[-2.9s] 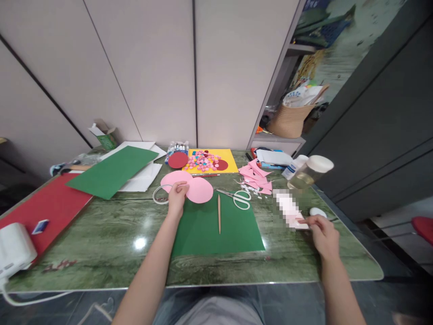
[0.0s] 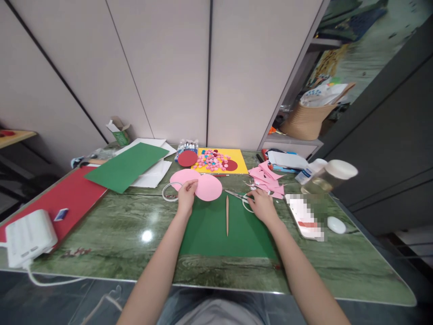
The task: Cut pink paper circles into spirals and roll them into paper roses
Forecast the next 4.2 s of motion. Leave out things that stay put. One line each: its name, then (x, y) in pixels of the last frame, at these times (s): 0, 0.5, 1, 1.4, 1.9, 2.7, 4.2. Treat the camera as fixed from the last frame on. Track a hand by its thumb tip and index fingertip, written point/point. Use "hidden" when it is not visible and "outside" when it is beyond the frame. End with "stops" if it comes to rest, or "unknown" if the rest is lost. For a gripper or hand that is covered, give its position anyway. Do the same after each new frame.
pink paper circle: (208, 188) (208, 188) (226, 211) (228, 197) (217, 184) (211, 179) (212, 181)
white-handled scissors: (244, 199) (245, 204) (247, 195) (256, 192) (245, 199) (240, 205) (240, 204)
left hand: (197, 183)/(198, 181) (198, 184)/(198, 181) (219, 197)/(220, 196) (223, 201)/(220, 185) (212, 191)/(211, 184) (210, 188)/(205, 180) (214, 191)/(207, 178)
right hand: (250, 198)/(249, 196) (249, 209)/(252, 209) (239, 201)/(239, 205) (241, 197)/(245, 202) (241, 198)/(238, 207) (236, 207)/(235, 216) (237, 205)/(235, 216)

